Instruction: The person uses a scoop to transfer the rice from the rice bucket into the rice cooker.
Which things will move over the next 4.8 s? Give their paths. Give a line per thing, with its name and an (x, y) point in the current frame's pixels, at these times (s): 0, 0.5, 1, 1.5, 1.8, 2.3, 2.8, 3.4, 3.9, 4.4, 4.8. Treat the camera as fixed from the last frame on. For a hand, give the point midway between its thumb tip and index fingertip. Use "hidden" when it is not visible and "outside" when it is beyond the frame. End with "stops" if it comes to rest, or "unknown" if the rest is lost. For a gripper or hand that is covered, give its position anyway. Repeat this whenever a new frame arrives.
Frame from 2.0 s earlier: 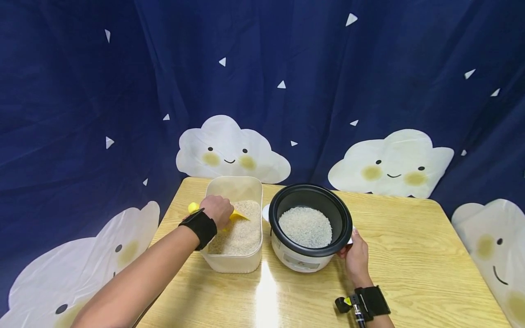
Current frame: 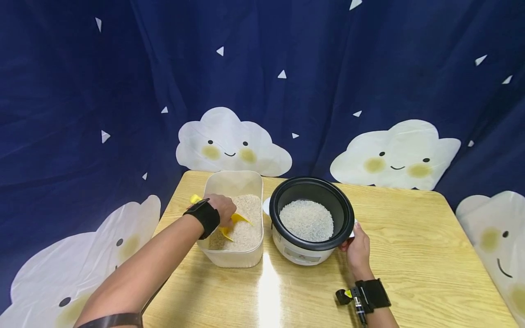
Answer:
yellow plastic scoop: (235, 219) (235, 220) (236, 221) (237, 221) (237, 222) (235, 220) (234, 221) (233, 221) (232, 222) (228, 223) (224, 223)
left hand: (227, 221) (229, 223) (230, 224) (230, 224) (231, 224) (231, 223) (231, 224) (230, 224) (226, 221) (222, 224) (217, 225)

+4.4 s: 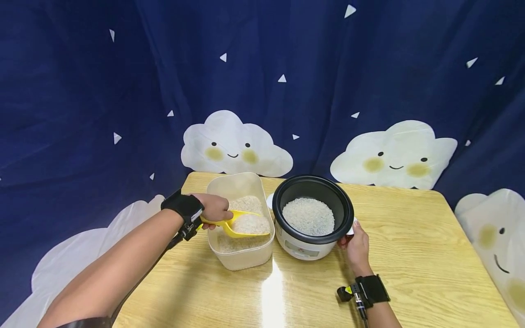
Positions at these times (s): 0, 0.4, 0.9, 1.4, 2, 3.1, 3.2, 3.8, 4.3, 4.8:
yellow plastic scoop: (232, 220) (228, 220) (225, 219) (222, 219) (220, 216) (265, 200) (269, 200) (285, 193) stops
left hand: (226, 221) (221, 222) (216, 224) (212, 225) (213, 224) (259, 207) (262, 206) (278, 199) (281, 197) (283, 196)

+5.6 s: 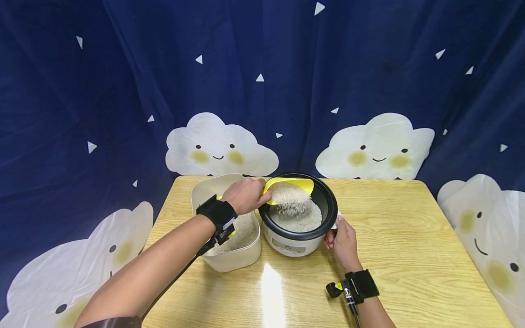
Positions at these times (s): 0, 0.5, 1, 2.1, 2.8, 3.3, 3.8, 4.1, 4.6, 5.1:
yellow plastic scoop: (271, 187) (273, 181) (275, 177) (277, 175) (248, 172) (225, 170) (213, 170) (212, 183) (217, 188) (226, 194)
left hand: (266, 193) (267, 190) (268, 186) (270, 182) (239, 178) (218, 177) (203, 179) (203, 188) (210, 191) (217, 200)

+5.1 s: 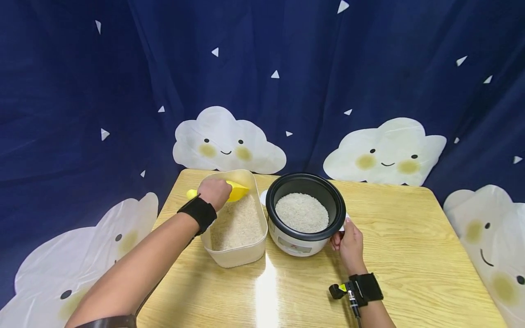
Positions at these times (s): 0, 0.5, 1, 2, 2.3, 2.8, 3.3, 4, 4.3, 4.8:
yellow plastic scoop: (235, 190) (235, 195) (237, 200) (236, 213) (235, 215) (234, 217) (235, 217) (235, 221) stops
left hand: (225, 196) (228, 200) (229, 203) (230, 211) (231, 213) (228, 214) (229, 214) (231, 218) stops

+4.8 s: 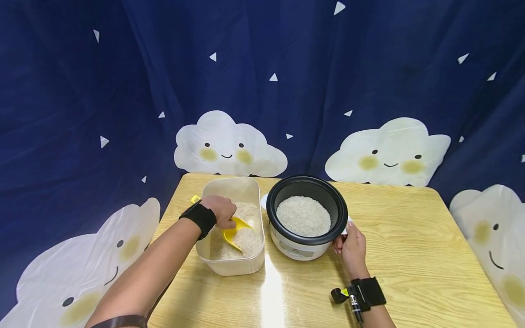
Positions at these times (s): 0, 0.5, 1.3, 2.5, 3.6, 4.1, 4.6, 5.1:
yellow plastic scoop: (235, 226) (232, 227) (227, 226) (220, 221) (216, 217) (216, 203) (239, 194) (263, 193)
left hand: (231, 222) (228, 223) (221, 222) (212, 218) (208, 217) (211, 204) (232, 194) (254, 195)

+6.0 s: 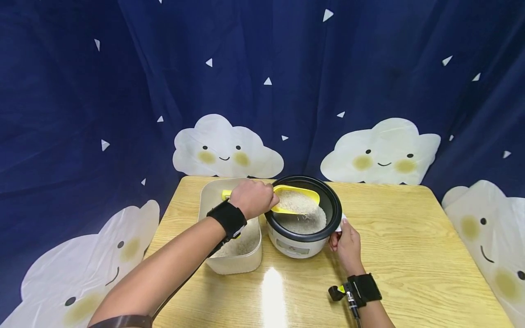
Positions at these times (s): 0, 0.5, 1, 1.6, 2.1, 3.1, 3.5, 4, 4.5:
yellow plastic scoop: (280, 193) (284, 190) (287, 188) (281, 186) (269, 184) (228, 175) (213, 181) (215, 191) (220, 200)
left hand: (270, 197) (275, 193) (277, 189) (271, 187) (258, 187) (218, 183) (202, 188) (205, 197) (206, 202)

